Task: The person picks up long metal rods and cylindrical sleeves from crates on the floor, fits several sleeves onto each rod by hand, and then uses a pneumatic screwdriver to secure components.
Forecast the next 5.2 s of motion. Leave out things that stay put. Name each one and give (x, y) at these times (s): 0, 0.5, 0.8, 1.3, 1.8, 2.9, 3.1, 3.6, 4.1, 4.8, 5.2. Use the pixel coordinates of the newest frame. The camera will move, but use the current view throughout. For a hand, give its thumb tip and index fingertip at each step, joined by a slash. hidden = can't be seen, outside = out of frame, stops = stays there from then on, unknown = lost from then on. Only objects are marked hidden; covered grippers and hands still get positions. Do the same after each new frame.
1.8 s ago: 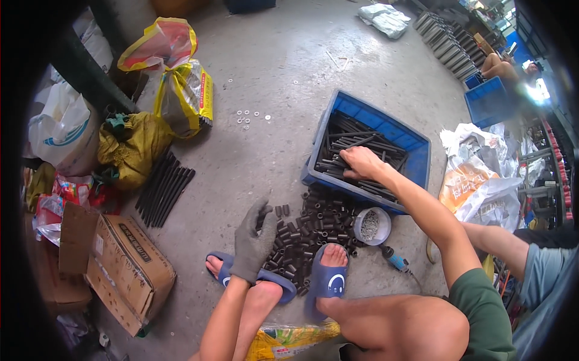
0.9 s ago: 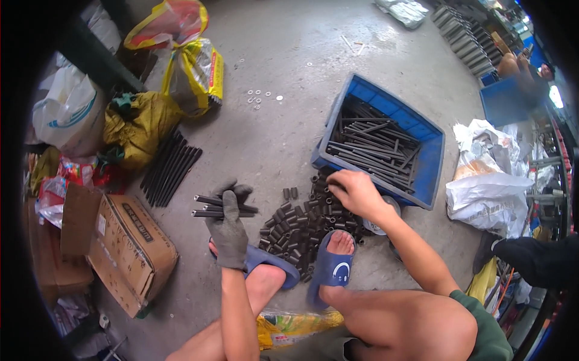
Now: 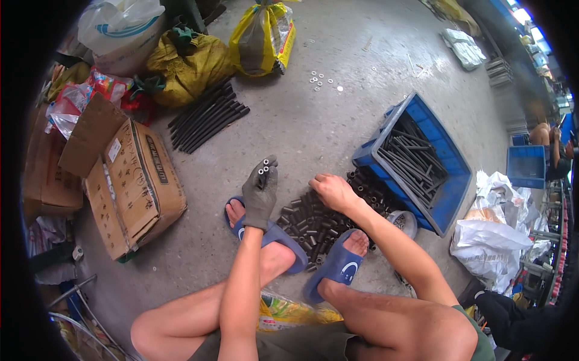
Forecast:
bundle of long black metal rods: (263, 175) (248, 170) (249, 169) (249, 169) (246, 166) (241, 165) (240, 166) (240, 164) (242, 162) (247, 163) (298, 186)
short black cylindrical sleeve: (320, 182) (320, 182) (320, 182) (320, 182) (320, 182) (320, 182) (320, 182) (316, 180) (326, 170) stops
short black cylindrical sleeve: (329, 181) (329, 181) (329, 181) (327, 180) (326, 180) hidden hidden hidden hidden hidden (334, 163)
short black cylindrical sleeve: hidden (343, 178) (337, 171) (328, 170) hidden hidden hidden hidden hidden hidden (323, 164)
left hand: (275, 170)/(271, 160) (262, 166)/(262, 158) (261, 166)/(261, 158) (263, 165)/(261, 157) (260, 163)/(260, 154) (257, 162)/(257, 155) (255, 163)/(255, 155) (257, 161)/(256, 154) (258, 160)/(258, 152) (261, 162)/(260, 153) (303, 186)/(306, 169)
right hand: (321, 193)/(317, 186) (340, 183)/(341, 174) (338, 167)/(339, 161) (319, 182)/(331, 172) (329, 190)/(326, 176) (342, 193)/(334, 186) (333, 183)/(329, 176) (319, 188)/(319, 171) (326, 181)/(330, 169) (335, 169)/(336, 166) (329, 171)/(330, 160)

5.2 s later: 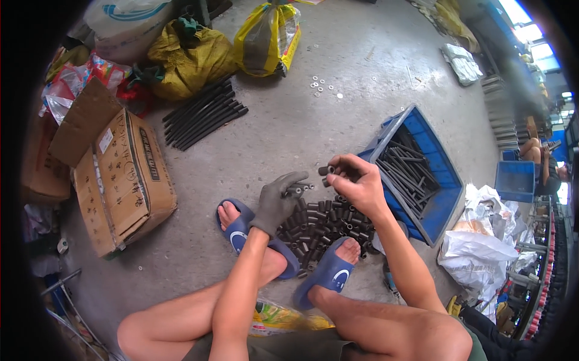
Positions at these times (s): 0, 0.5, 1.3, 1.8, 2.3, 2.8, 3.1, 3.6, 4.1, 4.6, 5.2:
bundle of long black metal rods: (295, 190) (304, 190) (298, 186) (300, 190) (297, 187) (302, 188) (302, 188) (288, 193) (280, 189) (270, 184) (268, 182)
short black cylindrical sleeve: (327, 181) (344, 190) (348, 186) (345, 183) (342, 181) (339, 178) (331, 175) (311, 174) (293, 174) (276, 173) (264, 173)
short black cylindrical sleeve: (337, 171) (333, 189) (332, 181) (321, 190) (317, 187) (326, 185) (327, 186) (310, 187) (290, 188) (265, 189) (265, 185)
short black cylindrical sleeve: (324, 171) (324, 190) (319, 182) (318, 184) (318, 185) (317, 186) (318, 187) (305, 185) (289, 182) (270, 180) (274, 178)
left hand: (300, 191)/(305, 174) (300, 194)/(309, 179) (300, 190)/(304, 174) (302, 194)/(307, 175) (301, 191)/(306, 175) (304, 193)/(310, 175) (304, 192)/(309, 175) (298, 192)/(301, 177) (283, 189)/(280, 178) (294, 180)/(294, 163) (293, 174)/(287, 168)
right hand: (330, 177)/(331, 167) (330, 198)/(333, 185) (327, 190)/(327, 175) (318, 197)/(314, 183) (314, 194)/(316, 183) (338, 160)/(334, 158) (332, 181)/(329, 167) (315, 198)/(315, 193) (271, 209)/(274, 168) (396, 154)/(400, 146) (395, 233)/(398, 232)

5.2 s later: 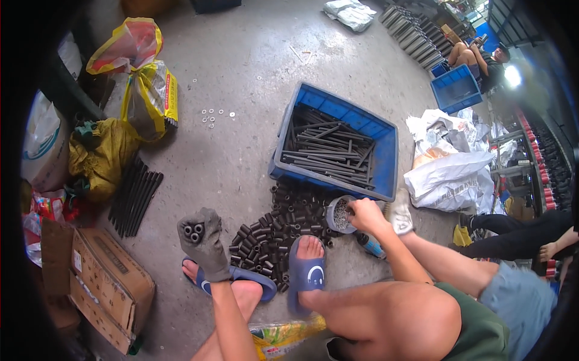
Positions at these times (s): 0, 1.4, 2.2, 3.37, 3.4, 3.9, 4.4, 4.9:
bundle of long black metal rods: (195, 234) (231, 229) (234, 231) (233, 229) (232, 230) (248, 225) (247, 223) (240, 224)
short black cylindrical sleeve: (188, 229) (226, 223) (230, 224) (228, 222) (227, 223) (246, 218) (243, 215) (236, 216)
short black cylindrical sleeve: (194, 237) (229, 233) (232, 234) (230, 233) (229, 233) (247, 228) (245, 226) (241, 228)
short black cylindrical sleeve: (198, 228) (235, 227) (240, 228) (238, 227) (237, 227) (255, 223) (252, 221) (245, 222)
small silver screws: hidden hidden (341, 212) (348, 208) (347, 207) (254, 223) (249, 212) (228, 220)
left hand: (211, 216)/(204, 214) (241, 213)/(235, 218) (247, 213)/(239, 219) (245, 213)/(237, 218) (245, 213)/(237, 218) (262, 216)/(249, 217) (259, 214)/(246, 214) (252, 214)/(242, 212)
right hand: (344, 209)/(347, 206) (347, 210)/(344, 206) (343, 214)/(342, 207) (346, 212)/(345, 210) (346, 210)/(346, 210) (254, 224)/(264, 231) (249, 212)/(252, 213) (234, 223)/(230, 217)

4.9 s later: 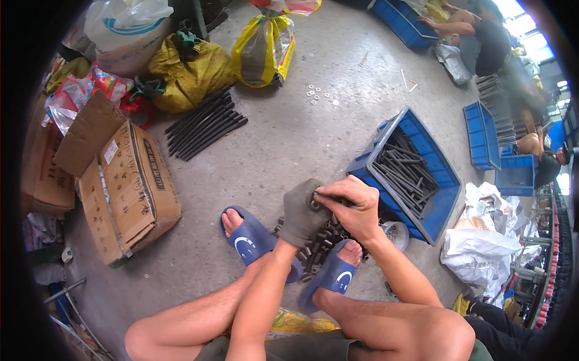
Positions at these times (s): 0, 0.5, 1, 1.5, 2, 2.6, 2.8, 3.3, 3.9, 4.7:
bundle of long black metal rods: (316, 201) (309, 198) (310, 199) hidden hidden hidden (299, 206) (288, 196) (296, 200) (308, 200)
short black cylindrical sleeve: (316, 193) (309, 190) (309, 190) (310, 190) (305, 194) (300, 198) (298, 199) (260, 193) (296, 193) (307, 192)
short black cylindrical sleeve: (315, 205) (307, 201) (306, 201) (308, 201) (305, 204) (302, 206) (296, 209) (264, 204) (293, 203) (304, 203)
short black cylindrical sleeve: (322, 202) (316, 199) (316, 200) hidden hidden hidden (305, 206) (270, 195) (302, 200) (314, 201)
small silver screws: (317, 192) (351, 198) (332, 183) (308, 195) (306, 197) (307, 195) (300, 204) (265, 197) (297, 198) (308, 199)
blue pneumatic screwdriver: hidden hidden hidden hidden hidden hidden hidden (382, 278) (423, 280) (403, 180)
left hand: (333, 197)/(324, 192) (328, 192)/(317, 190) (328, 192)/(315, 192) (328, 193)/(315, 193) (328, 194)/(323, 187) (327, 199)/(317, 194) (317, 196)/(311, 193) (287, 187)/(281, 180) (319, 188)/(312, 189) (325, 198)/(313, 195)
right hand: (320, 197)/(322, 190) (326, 189)/(327, 181) (340, 182)/(333, 178) (307, 211)/(311, 195) (310, 199)/(311, 190) (310, 199)/(308, 185) (357, 207)/(355, 202) (391, 271)/(379, 276) (394, 294)/(387, 294) (358, 176)/(362, 146)

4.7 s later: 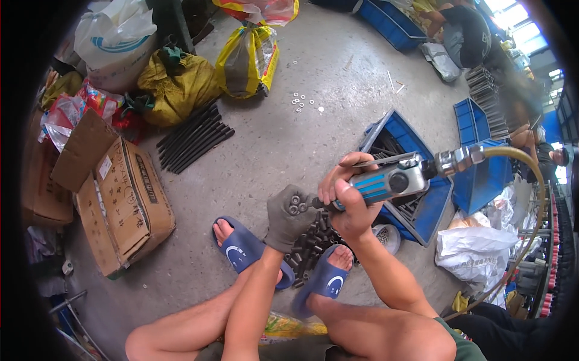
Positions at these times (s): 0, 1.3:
bundle of long black metal rods: (297, 207) (304, 195)
short black cylindrical sleeve: (296, 199) (303, 187)
short black cylindrical sleeve: (293, 210) (302, 197)
blue pneumatic screwdriver: (385, 184) (373, 175)
left hand: (313, 204)/(301, 202) (324, 188)/(312, 189)

